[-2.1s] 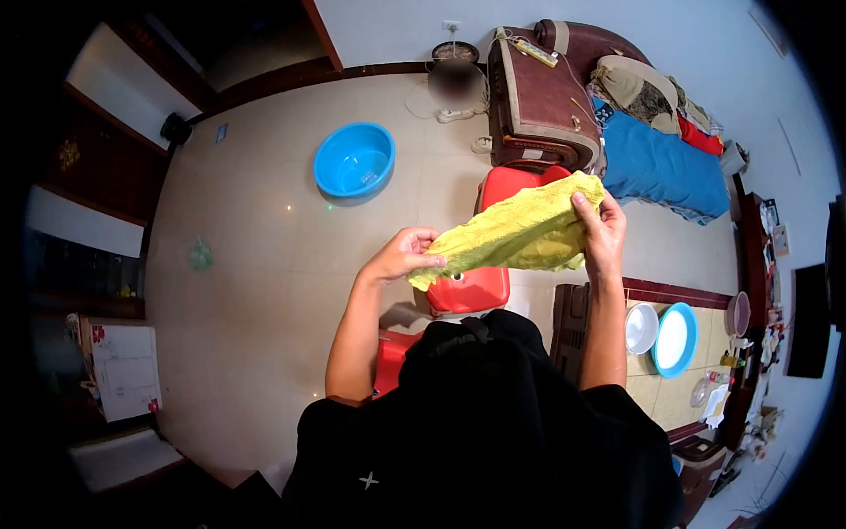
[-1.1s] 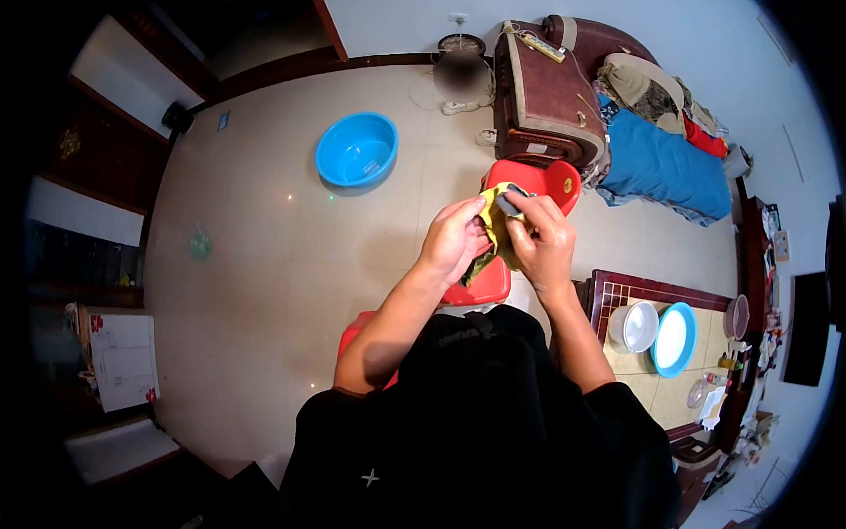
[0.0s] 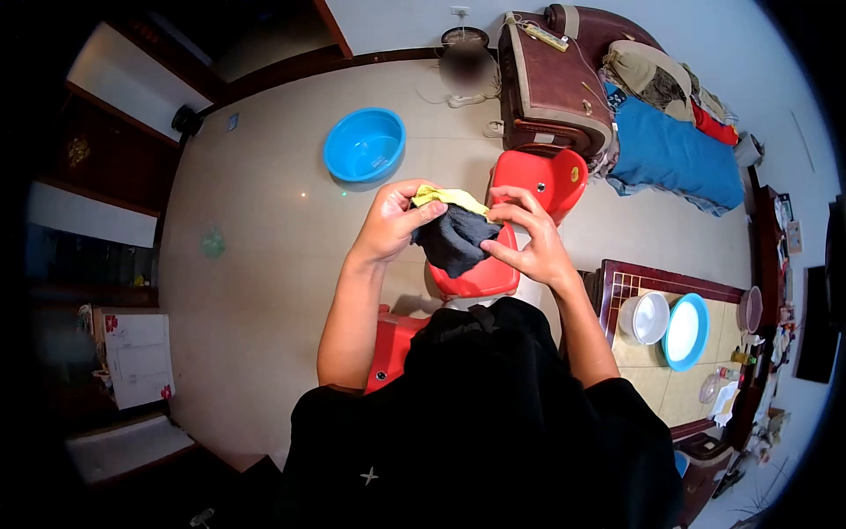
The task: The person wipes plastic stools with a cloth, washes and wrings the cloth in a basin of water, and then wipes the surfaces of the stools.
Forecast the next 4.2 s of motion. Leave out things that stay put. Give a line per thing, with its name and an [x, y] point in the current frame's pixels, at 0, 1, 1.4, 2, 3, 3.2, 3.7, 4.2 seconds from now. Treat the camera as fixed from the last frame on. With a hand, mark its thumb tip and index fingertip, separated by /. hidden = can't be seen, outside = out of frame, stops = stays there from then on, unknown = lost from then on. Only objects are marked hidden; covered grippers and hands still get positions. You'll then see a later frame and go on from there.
yellow and gray cloth: [455, 230] [479, 210] [495, 238] [432, 196] [472, 232] [473, 233] [468, 176] [513, 220]
left hand: [442, 206]/[447, 199] [433, 205]/[433, 174] [499, 218]/[485, 202] [356, 134]/[355, 139] [474, 216]/[469, 210] [471, 220]/[464, 208] [420, 191]/[415, 177] [471, 212]/[464, 179]
right hand: [488, 245]/[491, 220] [531, 174]/[541, 145] [504, 192]/[506, 156] [513, 210]/[508, 215] [477, 204]/[488, 191] [479, 205]/[491, 191] [515, 186]/[530, 178] [555, 206]/[524, 182]

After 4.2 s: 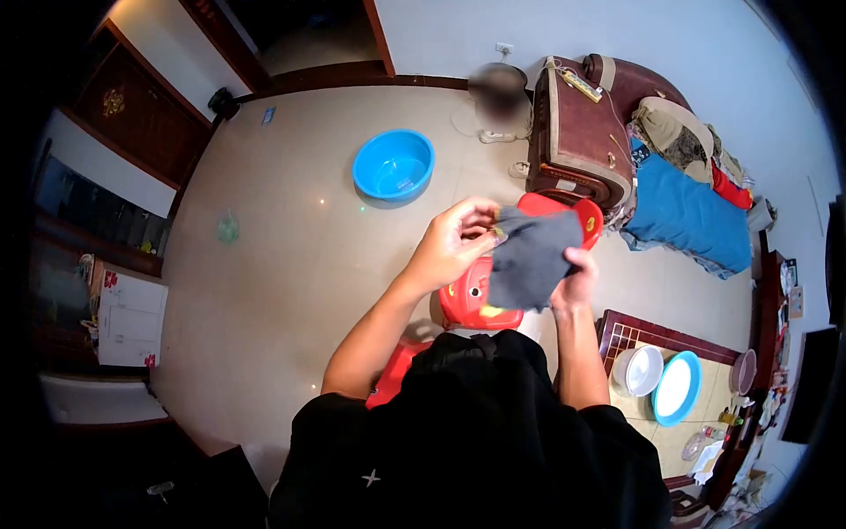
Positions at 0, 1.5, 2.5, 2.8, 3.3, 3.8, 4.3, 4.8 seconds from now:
yellow and gray cloth: [533, 255] [484, 246] [549, 223] [515, 256] [567, 180] [459, 228] [496, 248] [556, 244]
left hand: [498, 242]/[496, 212] [489, 247]/[500, 225] [428, 178]/[485, 147] [384, 176]/[454, 124] [394, 177]/[464, 140] [410, 156]/[441, 127] [461, 214]/[504, 223] [574, 272]/[578, 257]
right hand: [572, 248]/[547, 223] [487, 268]/[497, 251] [556, 246]/[552, 208] [509, 282]/[508, 248] [575, 193]/[567, 171] [464, 297]/[435, 263] [519, 222]/[517, 214] [539, 276]/[541, 262]

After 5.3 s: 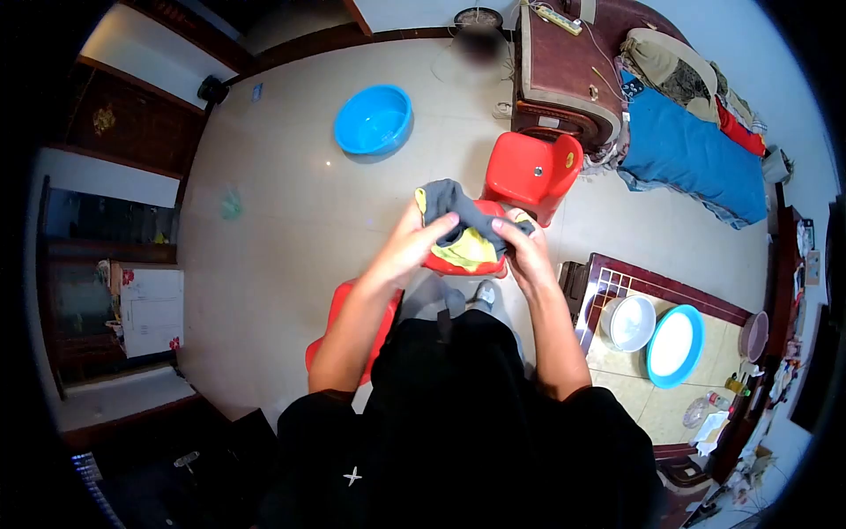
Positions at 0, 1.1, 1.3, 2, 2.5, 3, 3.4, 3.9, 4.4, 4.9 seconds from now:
yellow and gray cloth: [465, 227] [545, 233] [546, 232] [458, 196] [405, 233] [472, 333] [459, 321] [488, 275] [481, 296] [477, 316]
red plastic stool with backrest: [473, 262] [473, 262] [473, 262] [473, 262] [473, 262] [473, 262] [499, 228] [480, 240] [449, 264] [461, 281]
left hand: [456, 217]/[449, 185] [264, 371]/[238, 301] [225, 368]/[220, 313] [131, 139]/[131, 143] [384, 158]/[384, 159] [420, 221]/[402, 207] [428, 220]/[428, 216] [429, 220]/[431, 214] [424, 228]/[427, 215] [454, 223]/[466, 212]
right hand: [497, 227]/[505, 225] [568, 222]/[559, 219] [570, 223]/[561, 219] [476, 192]/[474, 193] [408, 237]/[419, 243] [477, 343]/[480, 347] [462, 326]/[464, 332] [490, 278]/[493, 284] [483, 297]/[485, 299] [477, 322]/[479, 317]

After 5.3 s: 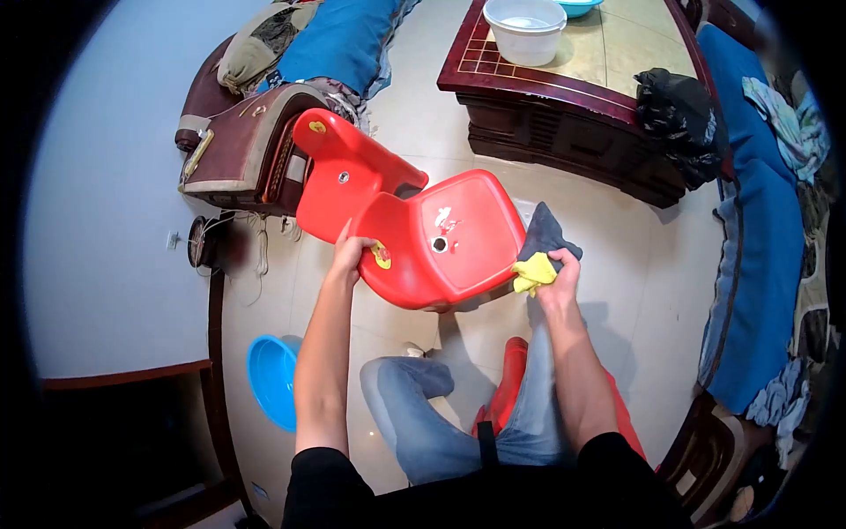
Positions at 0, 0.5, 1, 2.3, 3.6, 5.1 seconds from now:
yellow and gray cloth: [542, 249] [539, 197] [426, 199] [422, 242] [486, 238] [435, 234]
red plastic stool with backrest: [440, 241] [432, 249] [423, 253] [423, 248] [436, 234] [433, 231]
left hand: [372, 242]/[363, 216] [357, 245]/[343, 243] [356, 244]/[343, 240] [336, 245]/[341, 241] [360, 241]/[347, 233] [343, 245]/[351, 233]
right hand: [552, 252]/[542, 243] [533, 193]/[542, 183] [425, 222]/[423, 191] [424, 267]/[412, 238] [479, 262]/[480, 231] [432, 251]/[423, 228]

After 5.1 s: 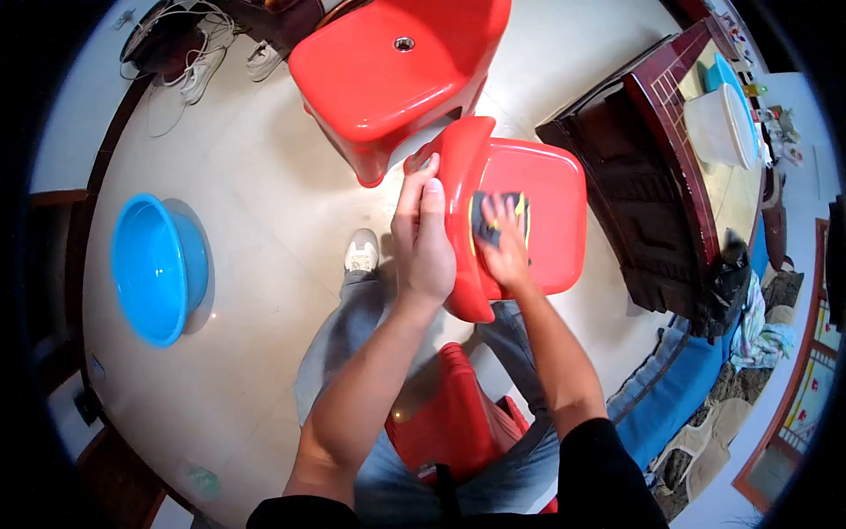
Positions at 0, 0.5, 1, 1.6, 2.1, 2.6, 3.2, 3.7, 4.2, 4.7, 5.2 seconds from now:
yellow and gray cloth: [500, 220] [463, 130] [465, 315] [489, 116] [496, 300] [497, 159] [488, 256] [490, 317] [483, 229] [478, 214] [482, 226]
red plastic stool with backrest: [505, 218] [475, 227] [475, 215] [461, 215] [512, 222] [532, 215] [521, 220] [521, 221] [516, 209] [516, 211] [495, 208]
left hand: [429, 183]/[443, 164] [399, 186]/[435, 167] [368, 185]/[430, 171] [398, 184]/[432, 175] [424, 176]/[435, 174] [435, 172]/[440, 169] [432, 168]/[438, 169] [432, 174]/[438, 172] [450, 174]/[435, 166] stops
right hand: [480, 236]/[488, 200] [473, 162]/[457, 138] [460, 360]/[449, 327] [493, 100]/[473, 100] [492, 320]/[484, 285] [490, 154]/[461, 161] [485, 265]/[473, 259] [477, 341]/[490, 303] [485, 254]/[493, 221] [476, 232]/[484, 223] [491, 256]/[496, 229]

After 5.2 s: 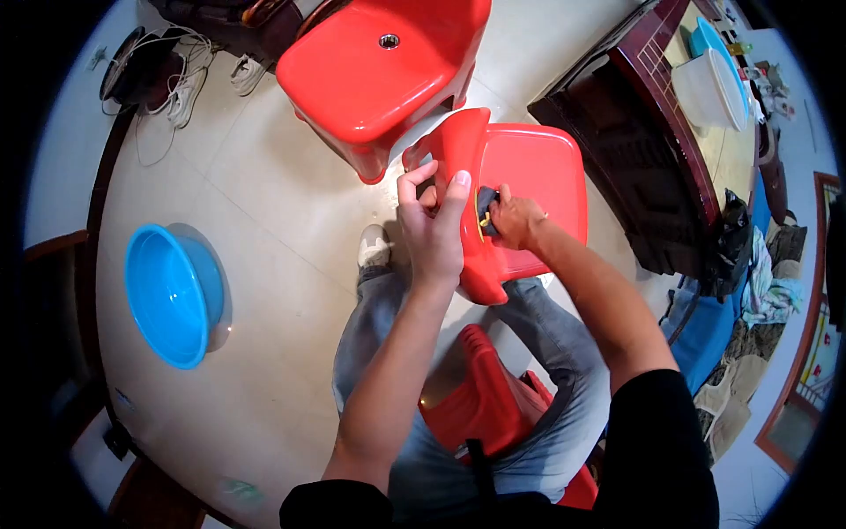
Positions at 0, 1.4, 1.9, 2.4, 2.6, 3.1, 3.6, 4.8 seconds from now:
yellow and gray cloth: [488, 210] [491, 203] [485, 205] [569, 234] [608, 179] [512, 252] [561, 159] [560, 155]
right hand: [500, 238]/[502, 212] [481, 188]/[477, 196] [500, 216]/[499, 212] [576, 227]/[575, 220] [593, 203]/[617, 163] [513, 295]/[502, 252] [532, 163]/[567, 147] [529, 150]/[559, 136]

